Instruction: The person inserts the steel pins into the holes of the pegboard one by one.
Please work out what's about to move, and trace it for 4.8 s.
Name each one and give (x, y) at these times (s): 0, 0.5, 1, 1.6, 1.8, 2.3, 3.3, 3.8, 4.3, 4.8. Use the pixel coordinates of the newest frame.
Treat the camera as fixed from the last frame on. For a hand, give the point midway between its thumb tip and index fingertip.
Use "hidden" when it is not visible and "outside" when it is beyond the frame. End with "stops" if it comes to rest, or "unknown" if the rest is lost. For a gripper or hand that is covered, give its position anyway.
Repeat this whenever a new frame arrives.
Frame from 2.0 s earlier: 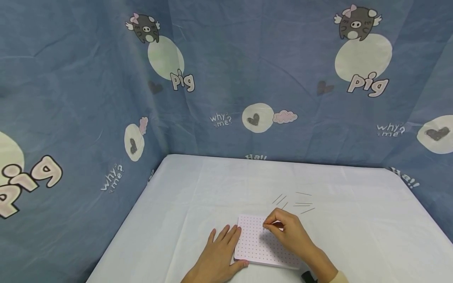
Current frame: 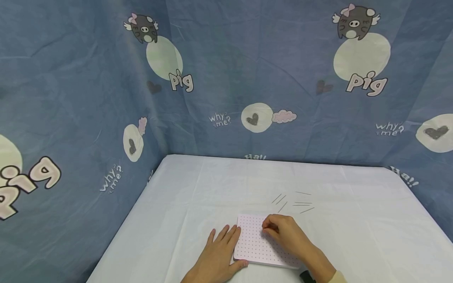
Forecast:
right hand: (256, 229) (263, 225) (288, 211) (301, 207) stops

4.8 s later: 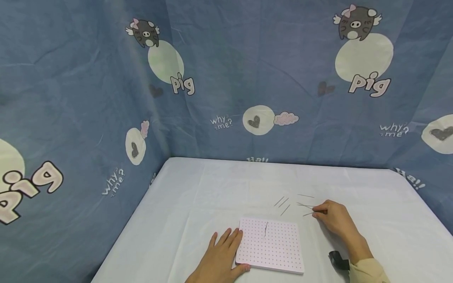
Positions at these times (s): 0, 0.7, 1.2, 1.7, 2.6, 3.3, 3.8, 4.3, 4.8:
thin steel pin: (308, 215) (309, 213) (309, 212) (307, 207) (305, 203) (304, 206) (303, 205) (295, 207) (283, 216)
right hand: (306, 212) (307, 215) (307, 213) (303, 205) (300, 202) (298, 200) (296, 198) (287, 203) (275, 211)

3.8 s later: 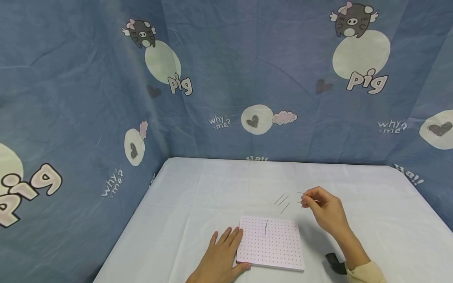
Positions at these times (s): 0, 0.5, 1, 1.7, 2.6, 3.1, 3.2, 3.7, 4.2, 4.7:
thin steel pin: (302, 203) (294, 206) (282, 215) (268, 226) (265, 233) stops
right hand: (295, 197) (286, 201) (274, 210) (261, 222) (258, 230) (257, 233) stops

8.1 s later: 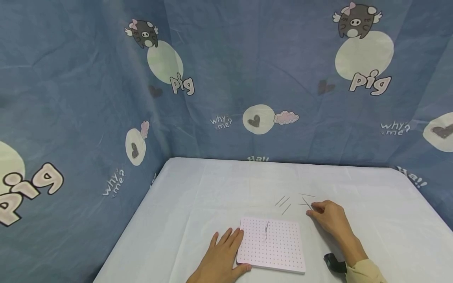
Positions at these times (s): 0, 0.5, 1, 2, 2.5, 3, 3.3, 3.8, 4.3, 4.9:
right hand: (303, 209) (303, 209) (304, 209) (306, 211) (307, 213) (308, 214) (310, 213) (309, 208) (308, 204) (309, 198)

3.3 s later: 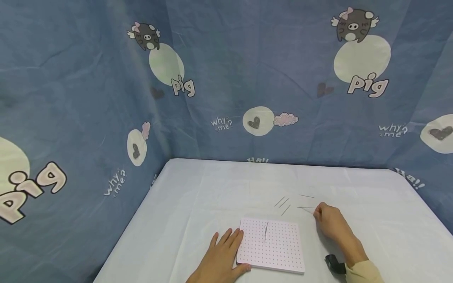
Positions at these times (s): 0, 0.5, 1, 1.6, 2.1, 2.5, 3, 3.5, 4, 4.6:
thin steel pin: (309, 211) (309, 205) (310, 211) (313, 209) (308, 206) (299, 207) (288, 214) (278, 223) (266, 234) (265, 237)
right hand: (309, 214) (308, 209) (307, 205) (308, 198) (301, 198) (293, 200) (281, 208) (272, 218) (260, 228) (258, 234)

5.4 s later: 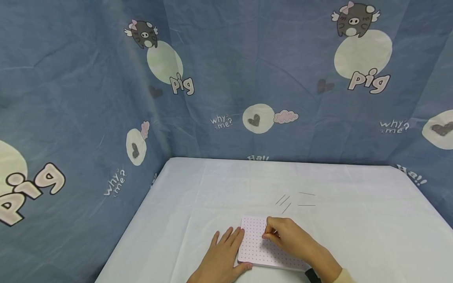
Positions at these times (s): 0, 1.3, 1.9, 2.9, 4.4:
right hand: (258, 236) (259, 237) (273, 223) (301, 200) (303, 204)

